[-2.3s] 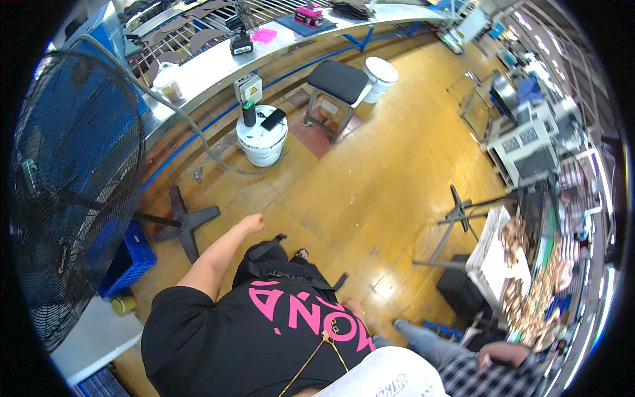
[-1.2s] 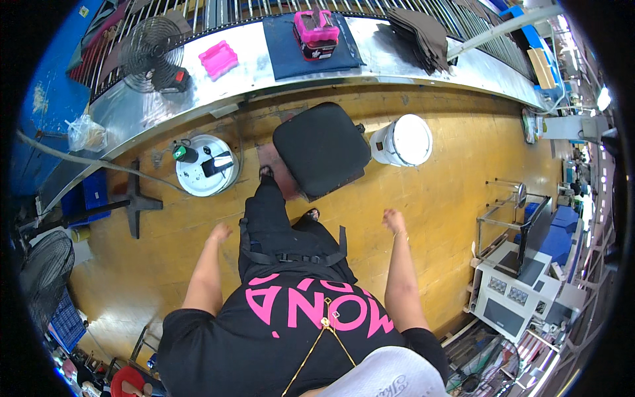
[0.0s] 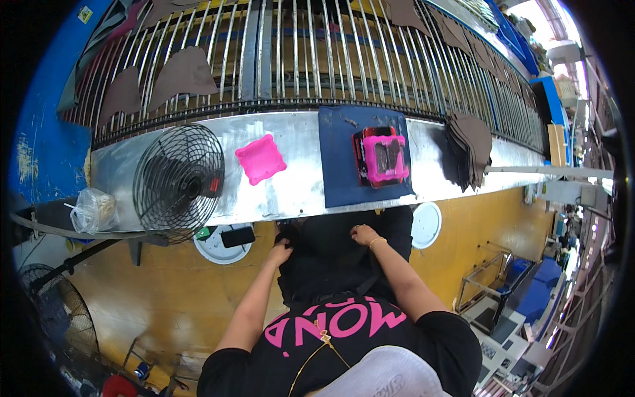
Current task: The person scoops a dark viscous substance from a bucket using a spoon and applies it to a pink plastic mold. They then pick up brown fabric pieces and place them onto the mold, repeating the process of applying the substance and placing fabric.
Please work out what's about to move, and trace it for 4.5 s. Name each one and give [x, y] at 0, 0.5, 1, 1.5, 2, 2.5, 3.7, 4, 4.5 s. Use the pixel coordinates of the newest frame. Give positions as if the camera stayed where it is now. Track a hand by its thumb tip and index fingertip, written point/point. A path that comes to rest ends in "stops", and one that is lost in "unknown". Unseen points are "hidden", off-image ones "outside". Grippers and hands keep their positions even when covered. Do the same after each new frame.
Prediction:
black smartphone: [237, 236] [237, 236] [237, 236] [237, 236] [237, 236] [237, 236] [228, 252] stops
stool with black padded seat: [327, 236] [339, 247] hidden hidden hidden hidden [286, 252] stops
left hand: [292, 248]/[287, 240] [300, 229]/[289, 223] [311, 220]/[301, 215] [313, 218]/[304, 212] [316, 215]/[307, 209] [339, 205]/[336, 195] [244, 244]/[222, 256] [243, 244]/[226, 251] [247, 231]/[247, 231]

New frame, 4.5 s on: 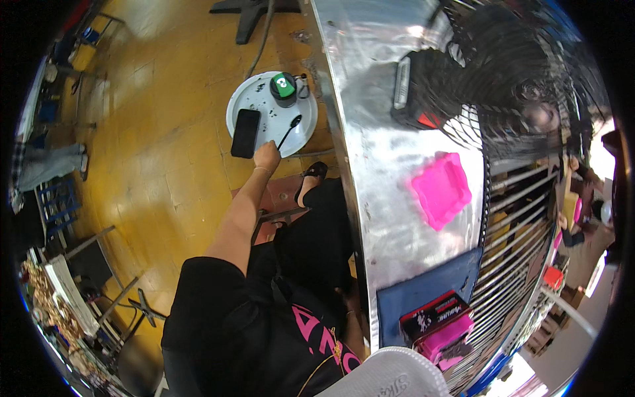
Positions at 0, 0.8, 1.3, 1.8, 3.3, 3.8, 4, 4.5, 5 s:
black long-handled spoon: [287, 134] outside outside [490, 383] [492, 370] [494, 369] [493, 368] [500, 364] [503, 347]
left hand: [276, 150]/[274, 151] [402, 357]/[417, 348] outside [409, 341]/[478, 304] [413, 337]/[479, 309] [413, 339]/[476, 306] [414, 339]/[477, 306] [412, 337]/[475, 306] [410, 335]/[469, 301]
right hand: [336, 287]/[349, 274] [357, 372]/[365, 365] [444, 382]/[456, 387] [482, 381]/[483, 375] [478, 350]/[475, 351] [482, 348]/[479, 348] [486, 350]/[484, 350] [484, 343]/[486, 340] [478, 329]/[476, 324]

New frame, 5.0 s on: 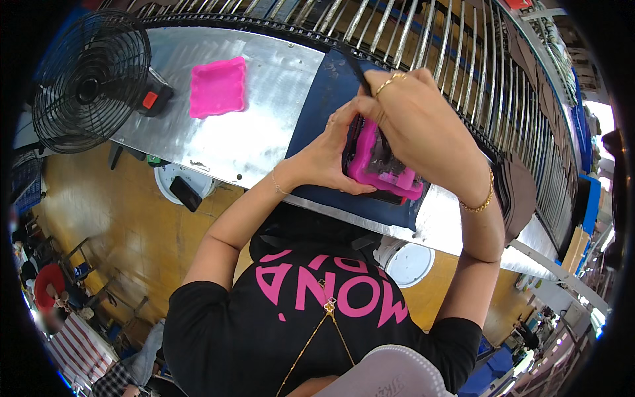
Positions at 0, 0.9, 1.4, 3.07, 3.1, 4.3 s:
black long-handled spoon: [365, 87] [402, 100] [421, 103] [404, 120] [411, 118] [411, 113]
right hand: [376, 110]/[369, 109] [390, 88]/[397, 86] [420, 79]/[417, 78] [409, 94]/[407, 95] [409, 94]/[407, 95] [408, 91]/[414, 95]

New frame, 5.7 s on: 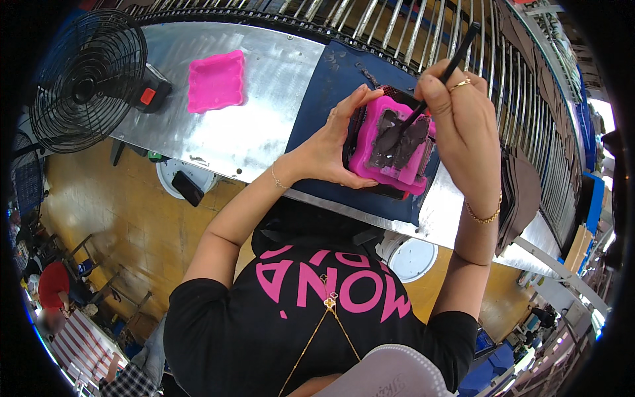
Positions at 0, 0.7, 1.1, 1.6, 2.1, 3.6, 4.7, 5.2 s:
black long-handled spoon: [425, 104] [416, 105] [439, 98] [409, 105] [419, 103] [413, 108] [444, 109] [452, 111]
right hand: [420, 92]/[410, 86] [410, 94]/[410, 97] [441, 79]/[437, 87] [398, 108]/[407, 110] [409, 101]/[415, 107] [407, 97]/[413, 97] [432, 96]/[436, 102] [445, 98]/[444, 102]

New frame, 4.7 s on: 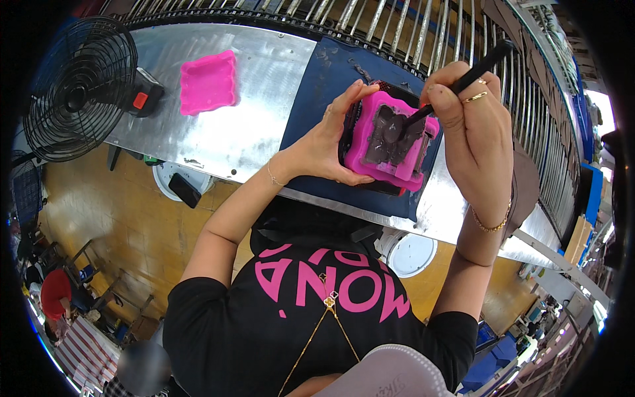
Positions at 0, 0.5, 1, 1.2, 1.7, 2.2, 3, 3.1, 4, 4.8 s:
black long-handled spoon: [437, 103] [445, 105] [484, 138] [489, 155] [487, 161] [486, 161] [482, 156] [481, 157] [491, 163] [484, 153]
right hand: [424, 91]/[428, 96] [437, 93]/[437, 96] [530, 136]/[512, 133] [530, 155]/[514, 152] [492, 148]/[486, 152] [477, 151]/[479, 155] [465, 148]/[475, 150] [465, 148]/[474, 150] [473, 153]/[481, 156] [472, 144]/[480, 146]

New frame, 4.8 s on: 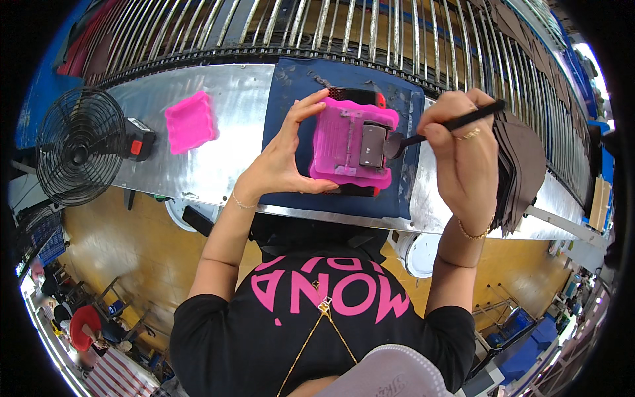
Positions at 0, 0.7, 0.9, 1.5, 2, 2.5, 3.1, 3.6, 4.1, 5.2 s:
black long-handled spoon: [437, 131] [424, 130] [447, 136] [430, 130] [462, 135] [475, 155] [463, 162] [436, 144] [427, 137] [471, 157]
right hand: [418, 124]/[430, 124] [408, 123]/[417, 120] [421, 126]/[435, 128] [415, 123]/[426, 123] [452, 124]/[458, 129] [511, 152]/[488, 144] [511, 164]/[486, 155] [467, 173]/[457, 159] [454, 177]/[448, 157] [485, 158]/[471, 150]

